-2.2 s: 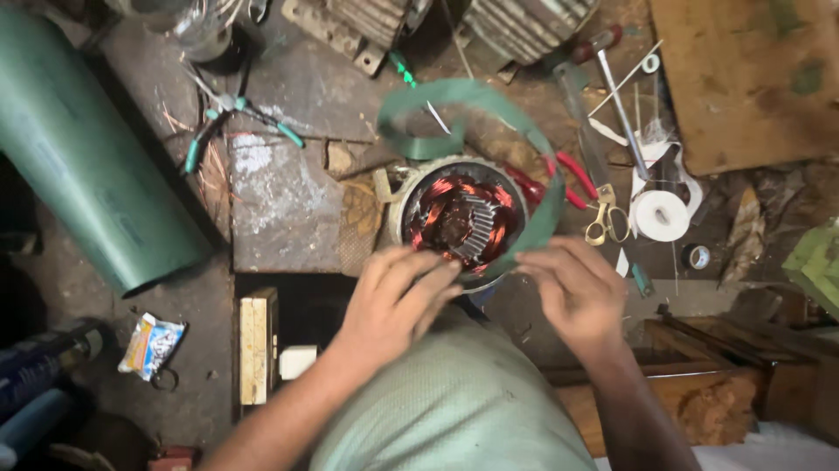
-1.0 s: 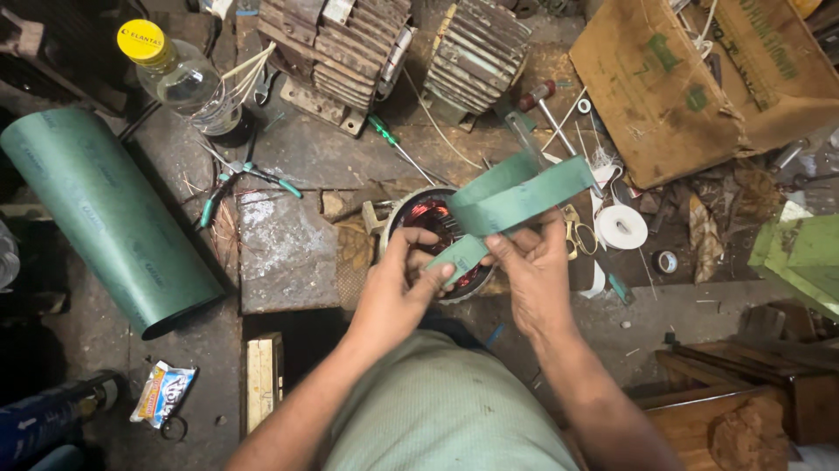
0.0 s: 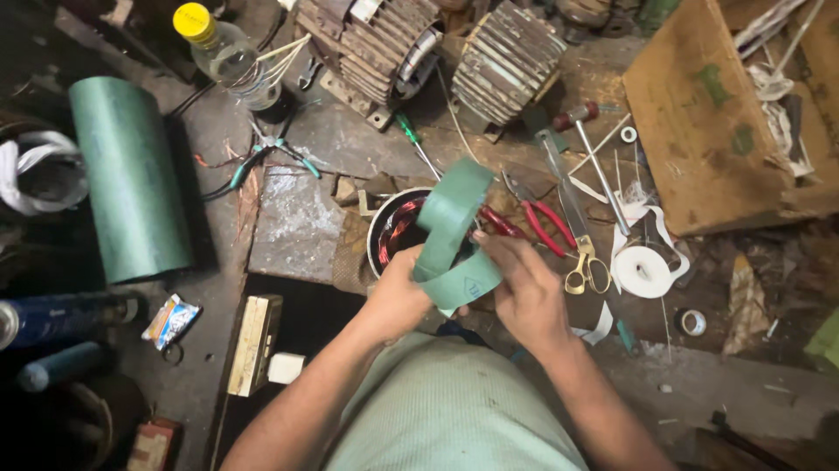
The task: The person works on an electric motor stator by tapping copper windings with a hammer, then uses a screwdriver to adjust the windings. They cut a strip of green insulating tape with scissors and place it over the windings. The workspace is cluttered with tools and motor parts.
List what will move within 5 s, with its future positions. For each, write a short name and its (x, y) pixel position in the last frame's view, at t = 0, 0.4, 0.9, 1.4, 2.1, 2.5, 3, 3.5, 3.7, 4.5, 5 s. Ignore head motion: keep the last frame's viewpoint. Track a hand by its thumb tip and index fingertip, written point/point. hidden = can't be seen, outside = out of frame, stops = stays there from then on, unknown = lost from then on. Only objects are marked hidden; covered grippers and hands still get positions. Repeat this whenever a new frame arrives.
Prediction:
green insulating paper strip: (452, 235) (452, 208) (481, 250) (496, 292) (546, 312) (559, 341) (546, 317) (541, 315) (539, 311) (546, 299) (538, 295)
left hand: (465, 274)/(471, 268) (477, 251)/(485, 251) (512, 252)/(508, 242) (533, 285)/(510, 273) (535, 325)/(541, 299) (545, 344)/(552, 306) (557, 353)/(550, 307) (537, 326)/(529, 311) (534, 322)/(526, 312) (522, 312)/(515, 296) (531, 317)/(517, 281)
right hand: (497, 270)/(485, 237) (500, 261)/(500, 258) (523, 270)/(523, 258) (540, 249)/(538, 236) (603, 305)/(612, 292) (616, 330)/(620, 293) (611, 322)/(612, 288) (591, 327)/(599, 288) (590, 321)/(584, 278) (579, 308)/(570, 270) (570, 305)/(575, 268)

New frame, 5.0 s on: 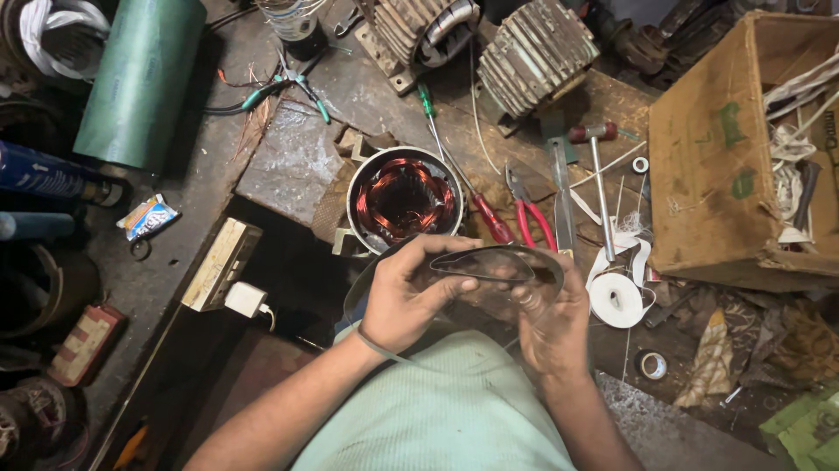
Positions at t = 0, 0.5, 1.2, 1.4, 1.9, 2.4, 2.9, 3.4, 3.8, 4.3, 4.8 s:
green insulating paper strip: (485, 268) (474, 283) (478, 280) (469, 263) (451, 310) (475, 320) (479, 272) (492, 269) (461, 253) (427, 215) (357, 225)
left hand: (469, 284)/(466, 245) (458, 285)/(486, 243) (444, 267)/(440, 250) (442, 254)/(438, 225) (420, 275)/(424, 224) (436, 257)/(443, 253) (448, 240)/(435, 236) (442, 224)/(439, 187) (437, 195)/(434, 188) (419, 194)/(416, 176) (358, 185)/(373, 162)
right hand: (514, 289)/(531, 256) (538, 298)/(541, 285) (516, 304)/(524, 294) (503, 300)/(510, 287) (497, 341)/(491, 327) (486, 332)/(493, 313) (502, 277)/(525, 242) (517, 259)/(518, 249) (476, 275)/(489, 263) (465, 252)/(466, 228) (371, 256)/(402, 205)

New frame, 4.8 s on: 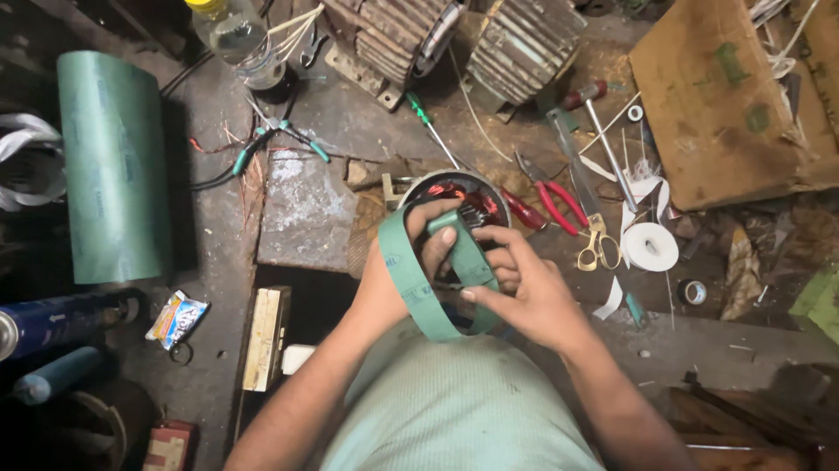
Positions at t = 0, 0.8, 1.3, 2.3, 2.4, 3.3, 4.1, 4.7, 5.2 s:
green insulating paper strip: (452, 268) (431, 286) (418, 307) (497, 314) (509, 305) (559, 212) (584, 183) (597, 158) (547, 167)
brass-handled scissors: (595, 226) (595, 226) (595, 226) (595, 226) (595, 226) (599, 223) (576, 240) (601, 216) (622, 240)
left hand: (453, 233)/(452, 204) (438, 244)/(432, 253) (438, 260)/(437, 246) (471, 279)/(466, 258) (472, 260)/(464, 237) (530, 186)/(527, 199) (603, 145)/(603, 169) (618, 131)/(628, 152) (557, 186)/(545, 179)
right hand: (471, 291)/(479, 233) (442, 310)/(440, 292) (467, 272)/(453, 260) (492, 256)/(482, 244) (482, 263)/(473, 249) (592, 249)/(604, 235) (585, 264)/(565, 272) (611, 236)/(593, 250) (639, 247)/(621, 259)

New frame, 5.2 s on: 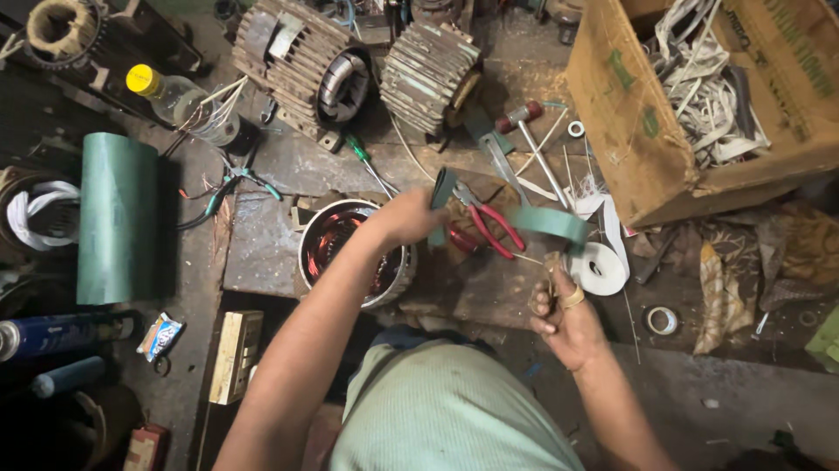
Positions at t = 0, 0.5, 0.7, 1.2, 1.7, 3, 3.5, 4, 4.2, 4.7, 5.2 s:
green insulating paper strip: (442, 194) (421, 210) (408, 212) (390, 210) (414, 226) (341, 200) (372, 232) (335, 250) (355, 270) (344, 284) (301, 263)
brass-handled scissors: (554, 264) (529, 261) (486, 316) (451, 320) (435, 292) (418, 311) (408, 297) (473, 276) (457, 275) (392, 247) (346, 238)
left hand: (450, 212)/(446, 205) (424, 218)/(427, 207) (409, 224)/(410, 202) (395, 226)/(387, 197) (422, 249)/(403, 204) (372, 215)/(350, 178) (395, 242)/(372, 202) (312, 231)/(355, 217) (339, 251)/(373, 244) (302, 258)/(338, 256) (234, 237)/(267, 215)
right hand: (558, 271)/(545, 285) (533, 293)/(517, 308) (519, 357)/(496, 366) (491, 360)/(473, 378) (482, 331)/(451, 356) (427, 361)/(451, 366) (400, 336)/(416, 330) (468, 318)/(478, 327) (454, 325)/(460, 322) (385, 291)/(388, 279) (338, 295)/(347, 280)

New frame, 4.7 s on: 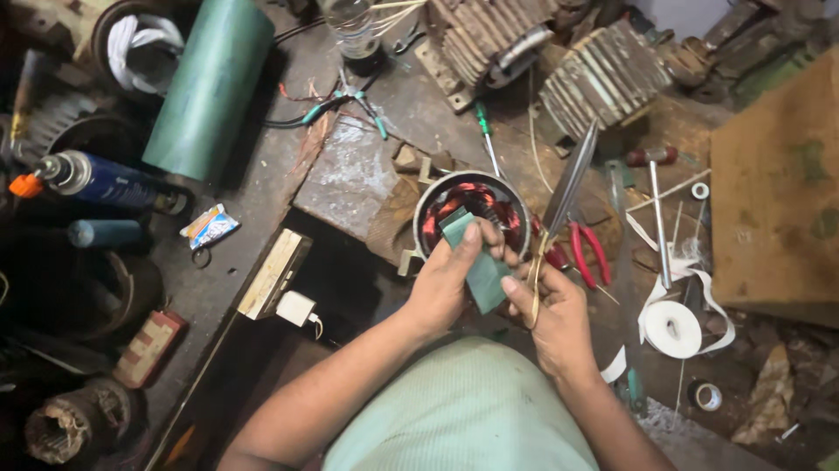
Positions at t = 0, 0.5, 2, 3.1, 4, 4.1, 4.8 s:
green insulating paper strip: (478, 264) (449, 228) (381, 134) (414, 178) (425, 235) (421, 238) (386, 236)
brass-handled scissors: (541, 249) (506, 224) (422, 245) (446, 257) (581, 274) (604, 273) (581, 237)
left hand: (470, 228)/(494, 237) (417, 180)/(443, 168) (365, 120)/(386, 126) (406, 159)/(421, 166) (434, 239)/(442, 223) (436, 251)/(438, 233) (410, 233)/(423, 232)
right hand: (507, 285)/(508, 273) (461, 271)/(470, 259) (391, 291)/(407, 283) (413, 284)/(427, 298) (554, 300)/(572, 305) (591, 300)/(611, 299) (532, 263)/(534, 251)

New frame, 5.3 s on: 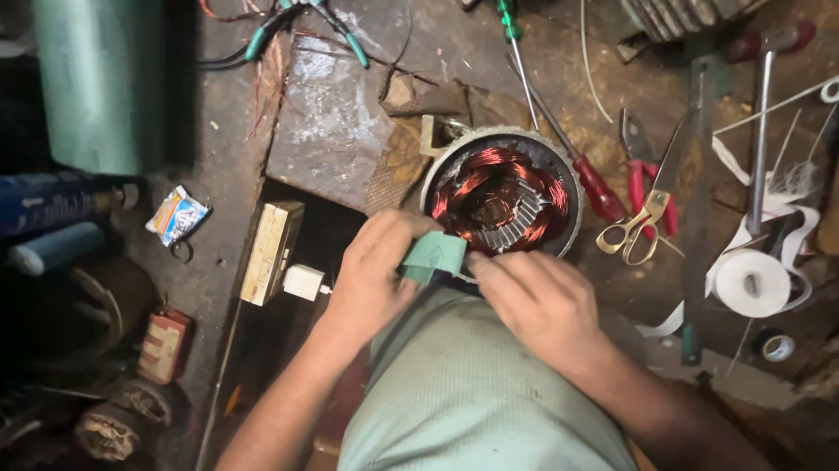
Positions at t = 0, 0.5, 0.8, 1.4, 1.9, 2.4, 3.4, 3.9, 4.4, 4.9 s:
green insulating paper strip: (434, 256) (441, 270) (442, 276) (450, 271) (450, 269) (457, 295) (428, 271) (432, 279) (433, 283) (432, 301)
small green insulating paper piece: (546, 255) (503, 252) (480, 250) (479, 249) (482, 247) (482, 255) (462, 243) (478, 252) (482, 255) (474, 259)
left hand: (421, 261)/(431, 228) (427, 263)/(448, 234) (434, 263)/(455, 243) (430, 255)/(451, 244) (426, 253)/(452, 234) (436, 274)/(459, 252) (419, 249)/(453, 232) (423, 256)/(465, 234) (423, 259)/(463, 238) (430, 292)/(453, 244)
right hand: (484, 279)/(477, 260) (488, 285)/(476, 260) (513, 298)/(496, 261) (502, 288)/(493, 260) (509, 297)/(493, 261) (514, 305)/(493, 265) (474, 251)/(493, 248) (519, 281)/(500, 259) (540, 300)/(507, 268) (542, 304)/(544, 274)

